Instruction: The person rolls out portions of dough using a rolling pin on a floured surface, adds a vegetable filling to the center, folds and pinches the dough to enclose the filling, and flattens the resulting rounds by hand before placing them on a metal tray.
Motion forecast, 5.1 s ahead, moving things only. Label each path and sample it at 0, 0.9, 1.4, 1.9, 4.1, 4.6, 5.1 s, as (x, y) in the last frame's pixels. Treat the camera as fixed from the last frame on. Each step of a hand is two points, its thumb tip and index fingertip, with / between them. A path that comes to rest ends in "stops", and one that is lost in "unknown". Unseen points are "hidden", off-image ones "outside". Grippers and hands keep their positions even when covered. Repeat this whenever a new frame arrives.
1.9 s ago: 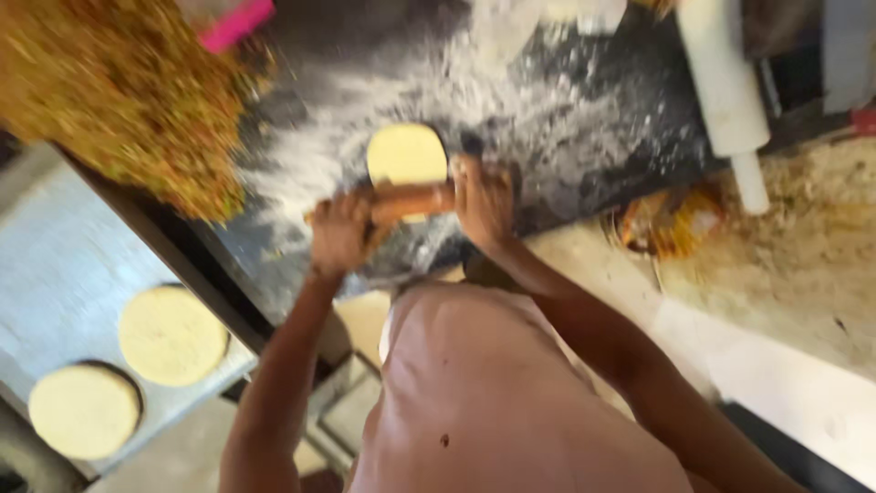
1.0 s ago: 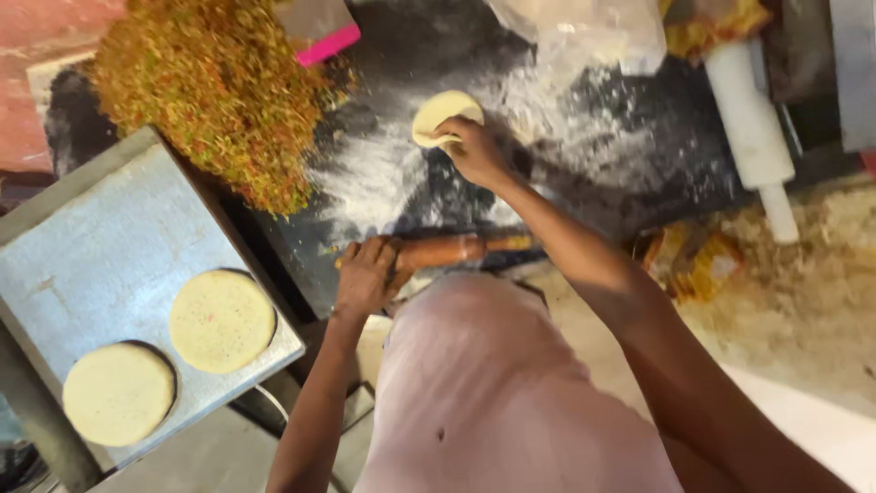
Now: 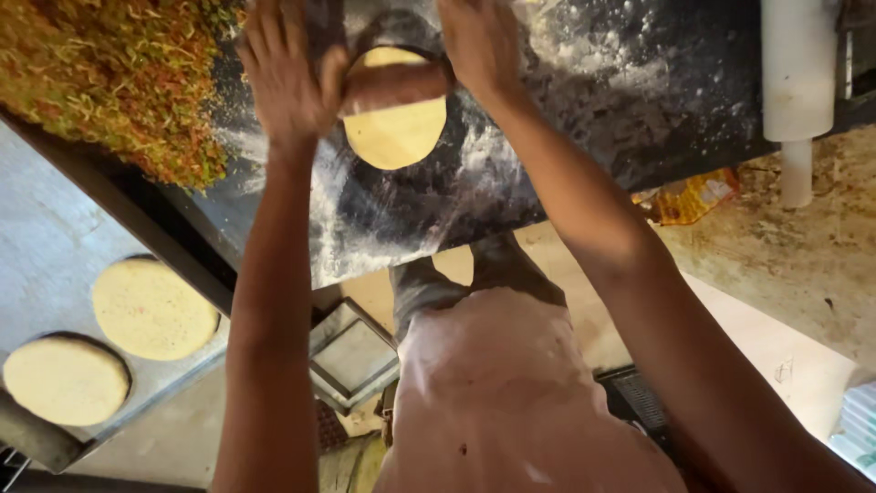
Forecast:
wooden rolling pin: (393, 85) (425, 212) (441, 110) (421, 96) (377, 65) (426, 179) (401, 105)
left hand: (339, 49)/outside (391, 245)/(377, 213) (404, 115)/(377, 88) (390, 101)/(350, 64) (306, 43)/(294, 54) (395, 193)/(361, 161) (358, 100)/(318, 74)
right hand: (444, 8)/(446, 8) (422, 102)/(433, 78) (487, 65)/(490, 64) (485, 69)/(494, 61) (423, 3)/(432, 4) (485, 155)/(490, 153) (461, 60)/(467, 55)

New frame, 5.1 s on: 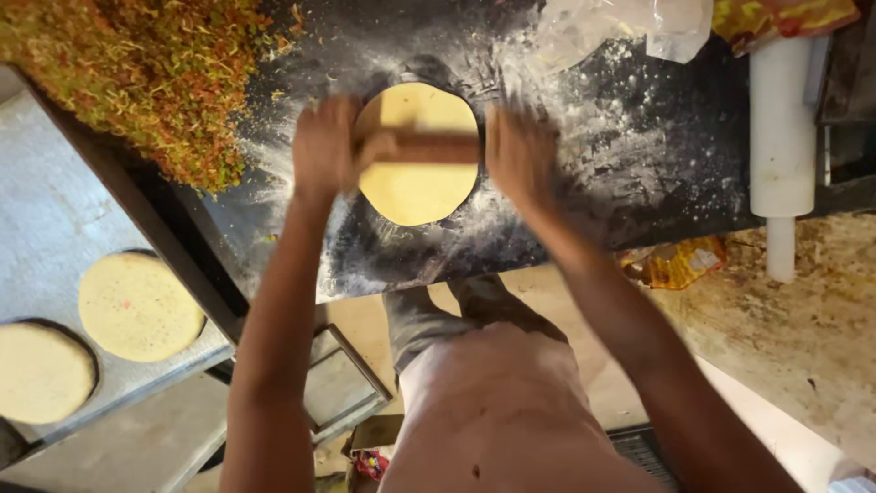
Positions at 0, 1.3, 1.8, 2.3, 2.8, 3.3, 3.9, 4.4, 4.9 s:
dough round: (418, 153) (418, 153) (456, 142) (355, 221) (287, 187) (387, 140) (399, 149) (438, 151) (438, 151)
wooden rolling pin: (424, 147) outside outside stops
left hand: (388, 139)/(352, 109) (424, 76)/(402, 28) (439, 113)/(430, 84) (333, 225)/(329, 207) (282, 197)/(270, 165) (346, 176)/(352, 151) (363, 227)/(362, 197) (147, 201)/(109, 193) (82, 146)/(68, 134)
right hand: (488, 116)/(494, 112) (520, 63)/(542, 33) outside outside (506, 150)/(514, 116) (429, 163)/(421, 150) (384, 220)/(367, 168) (198, 180)/(131, 149) unknown

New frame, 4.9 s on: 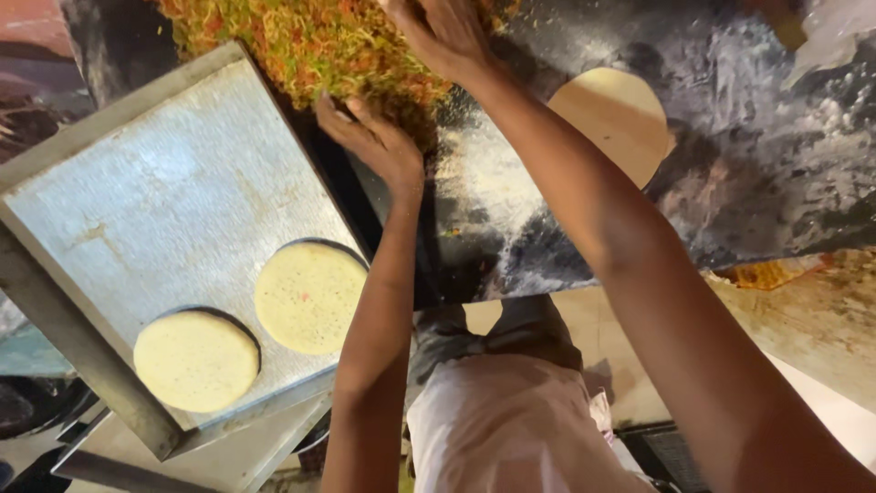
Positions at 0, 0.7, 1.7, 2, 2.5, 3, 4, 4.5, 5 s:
handful of vegetable filling: hidden hidden (606, 118) (697, 147) (690, 144) (702, 127) (641, 120) (625, 124) (607, 107)
left hand: (358, 103)/(322, 89) (360, 120)/(324, 84) (506, 209)/(489, 147) (644, 150)/(638, 108) (663, 117)/(661, 81) (607, 171)/(577, 110) (691, 83)/(679, 56) (719, 110)/(701, 65) (670, 110)/(649, 62)

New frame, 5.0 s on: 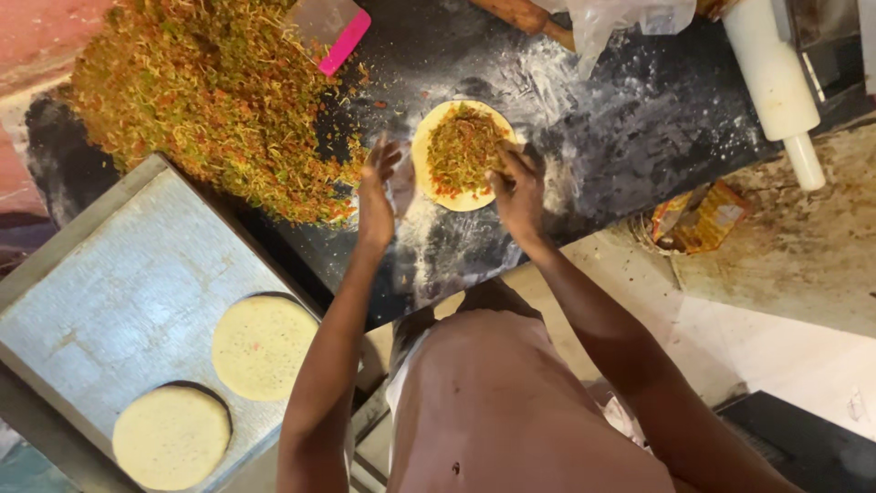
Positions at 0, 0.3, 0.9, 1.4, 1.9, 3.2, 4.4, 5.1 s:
dough round: (464, 155) (464, 155) (464, 155) (490, 169) (489, 166) (480, 172) stops
handful of vegetable filling: (463, 151) (463, 151) (463, 151) (463, 151) (463, 156) (445, 129) hidden hidden
left hand: (365, 170)/(385, 133) (258, 211)/(281, 163) (205, 145)/(208, 97) (438, 151)/(420, 141) (446, 159)/(445, 159) (462, 169)/(460, 157) (457, 157)/(447, 148) (452, 155)/(453, 135)
right hand: (489, 177)/(502, 146) (469, 152)/(467, 132) (324, 194)/(316, 170) (532, 171)/(534, 163) (526, 153)/(523, 146) (463, 130)/(446, 110) (471, 141)/(457, 144) (472, 141)/(460, 140)

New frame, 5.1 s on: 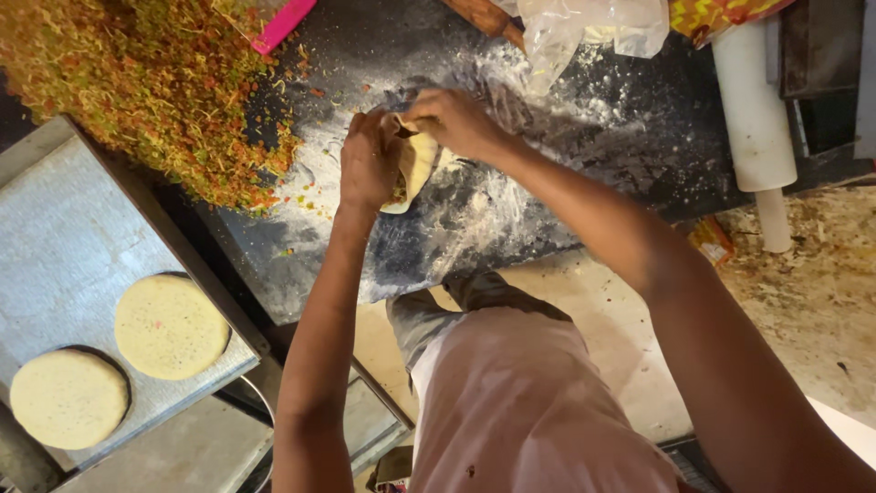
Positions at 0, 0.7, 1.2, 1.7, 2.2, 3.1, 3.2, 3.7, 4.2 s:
dough round: (413, 162) (407, 166) (407, 172) (401, 168) (422, 194) (433, 200) (430, 200) (426, 200) (419, 210)
handful of vegetable filling: hidden (394, 185) (400, 184) (402, 182) (434, 198) (443, 190) (440, 191) (435, 192) hidden
left hand: (391, 139)/(393, 119) (396, 142)/(397, 131) (401, 137)/(391, 136) (389, 131)/(397, 108) (396, 193)/(387, 155) (418, 212)/(409, 177) (415, 213)/(407, 177) (410, 209)/(404, 170) (413, 212)/(418, 179)
right hand: (418, 129)/(407, 126) (428, 133)/(415, 116) (417, 143)/(407, 135) (401, 142)/(398, 129) (404, 175)/(390, 175) (453, 195)/(450, 184) (455, 190)/(452, 182) (440, 172)/(422, 153) (446, 215)/(425, 196)

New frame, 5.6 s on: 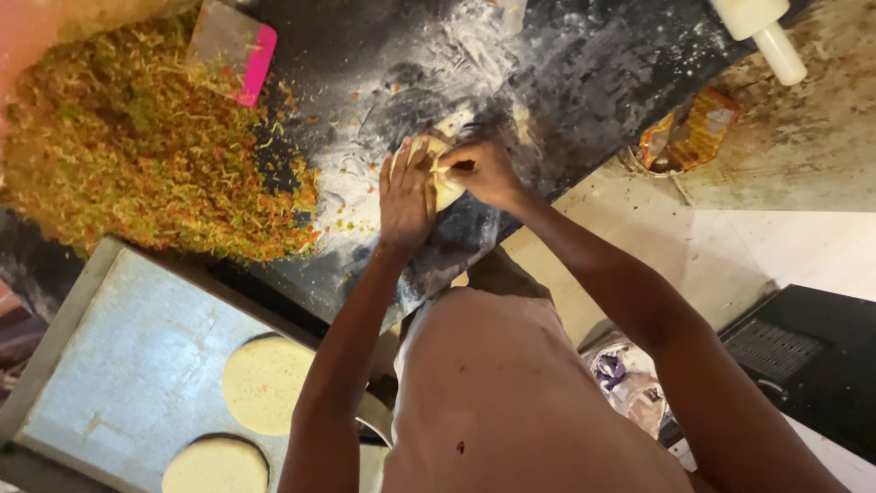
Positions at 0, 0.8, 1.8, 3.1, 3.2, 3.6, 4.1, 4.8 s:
dough round: (438, 173) (435, 171) (435, 164) (471, 126) (509, 102) (508, 104) (490, 106) (486, 111)
left hand: (430, 181)/(431, 156) (421, 183)/(397, 143) (410, 195)/(386, 140) (427, 143)/(440, 118) (415, 140)/(429, 113) (445, 153)/(458, 129) (425, 126)/(439, 102) (591, 193)/(597, 159)
right hand: (444, 176)/(441, 162) (442, 182)/(436, 158) (448, 184)/(420, 138) (489, 161)/(479, 115) (515, 134)/(504, 89) (464, 53)/outside (483, 88)/(492, 41) (466, 83)/(469, 12)

